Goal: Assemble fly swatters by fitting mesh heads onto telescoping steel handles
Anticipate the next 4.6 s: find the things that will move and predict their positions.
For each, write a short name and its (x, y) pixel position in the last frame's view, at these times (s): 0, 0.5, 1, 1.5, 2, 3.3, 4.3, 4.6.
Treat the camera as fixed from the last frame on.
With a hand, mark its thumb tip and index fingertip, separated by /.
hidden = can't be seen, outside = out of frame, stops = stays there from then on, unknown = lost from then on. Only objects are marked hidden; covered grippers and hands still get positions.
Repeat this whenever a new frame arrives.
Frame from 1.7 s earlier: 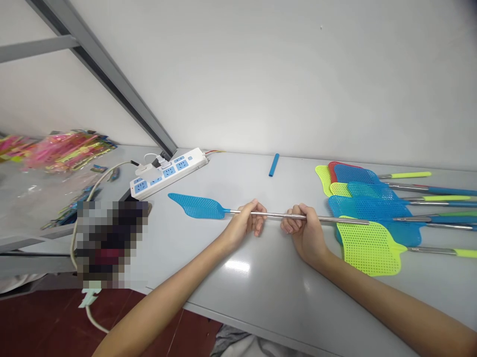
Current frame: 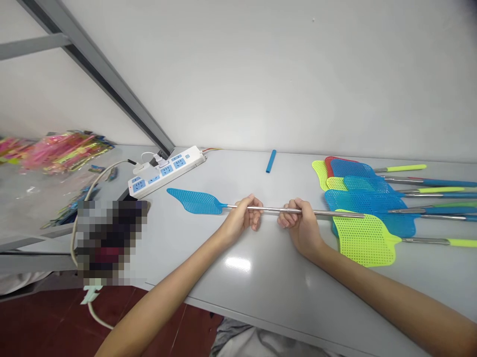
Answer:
blue fly swatter with telescoping steel handle: (265, 209) (266, 213) (262, 220) (258, 223) (264, 220) (273, 208) (276, 201) (278, 204)
left hand: (254, 195)/(262, 209) (258, 200)/(256, 225) (265, 207)/(260, 237) (268, 211)/(269, 242) (262, 209)/(257, 236) (262, 210)/(275, 227) (221, 183)/(227, 197) (230, 189)/(232, 211)
right hand: (294, 200)/(299, 219) (296, 203)/(302, 223) (284, 210)/(284, 238) (287, 207)/(289, 233) (290, 206)/(294, 231) (298, 202)/(302, 226) (300, 202)/(305, 225) (302, 201)/(305, 224)

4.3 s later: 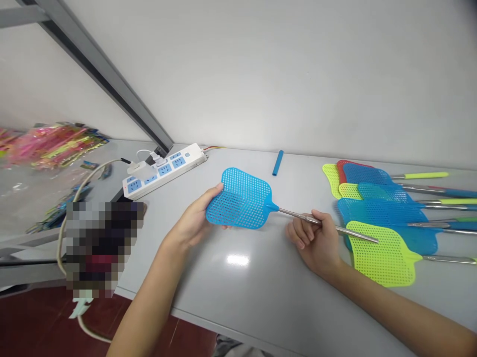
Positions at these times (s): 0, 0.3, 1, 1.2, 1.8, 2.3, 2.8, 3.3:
blue fly swatter with telescoping steel handle: (287, 211) (289, 214) (291, 214) (292, 214) (296, 216) stops
left hand: (226, 189)/(232, 205) (235, 195)/(237, 221) (239, 196)/(247, 221) (239, 196)/(247, 221) (244, 199)/(251, 225) (247, 201)/(253, 227) (248, 199)/(255, 225) (249, 197)/(259, 217)

